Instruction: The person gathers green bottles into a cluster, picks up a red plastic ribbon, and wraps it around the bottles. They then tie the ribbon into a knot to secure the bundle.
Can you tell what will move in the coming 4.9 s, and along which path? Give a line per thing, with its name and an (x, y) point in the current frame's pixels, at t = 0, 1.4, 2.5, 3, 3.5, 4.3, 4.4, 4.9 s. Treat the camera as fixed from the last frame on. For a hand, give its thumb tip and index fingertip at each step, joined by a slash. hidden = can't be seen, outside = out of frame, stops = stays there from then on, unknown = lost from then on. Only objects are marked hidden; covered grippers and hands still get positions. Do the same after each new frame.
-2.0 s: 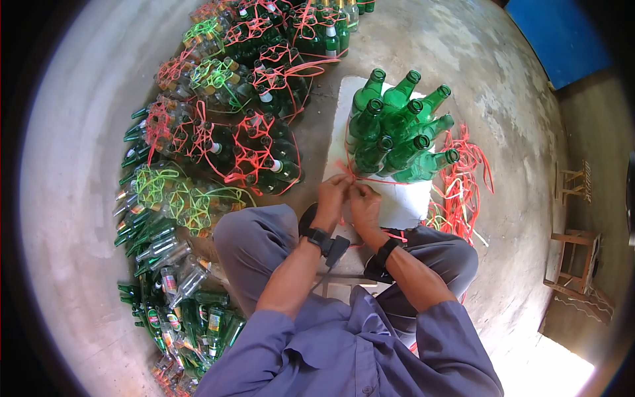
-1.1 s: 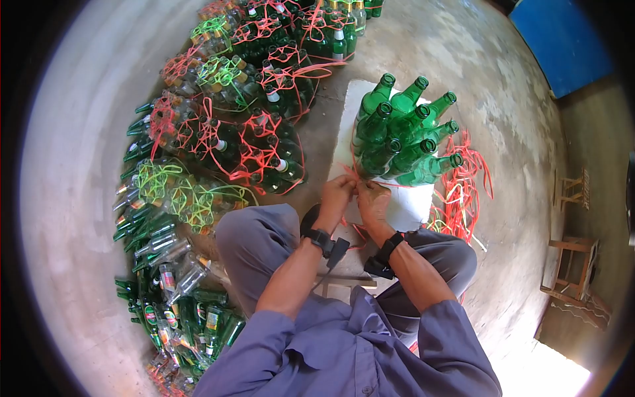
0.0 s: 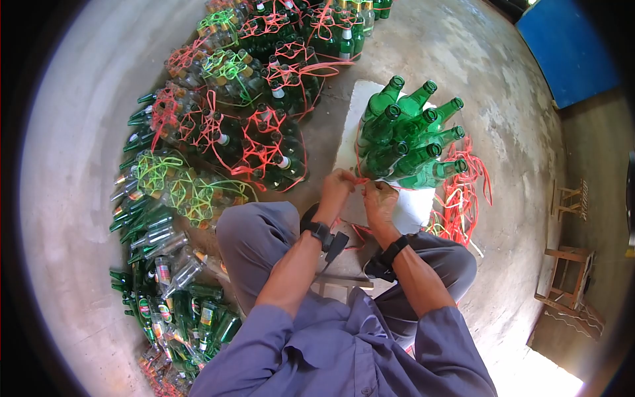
red plastic ribbon: (360, 181) (354, 181) (355, 187) (375, 210) (380, 178) (390, 163) (389, 163) (356, 158)
left hand: (350, 183)/(354, 178) (344, 188)/(349, 185) (351, 203)/(352, 197) (375, 254)/(381, 251) (377, 217)/(382, 208) (387, 186)/(386, 176) (383, 181)/(383, 174) (325, 144)/(328, 158)
right hand: (369, 186)/(365, 190) (354, 186)/(349, 182) (356, 181)/(348, 178) (377, 161)/(372, 166) (389, 126)/(388, 137) (407, 157)/(416, 162) (408, 156)/(417, 162) (405, 154)/(400, 145)

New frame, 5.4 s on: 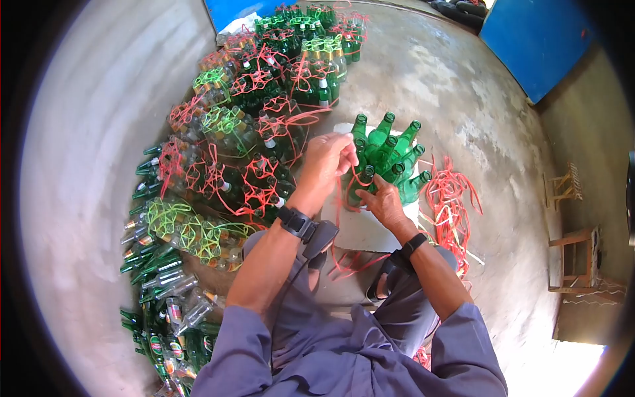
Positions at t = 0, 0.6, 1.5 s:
left hand: (349, 136)/(349, 149) (324, 183)/(324, 202) (324, 185)/(323, 204)

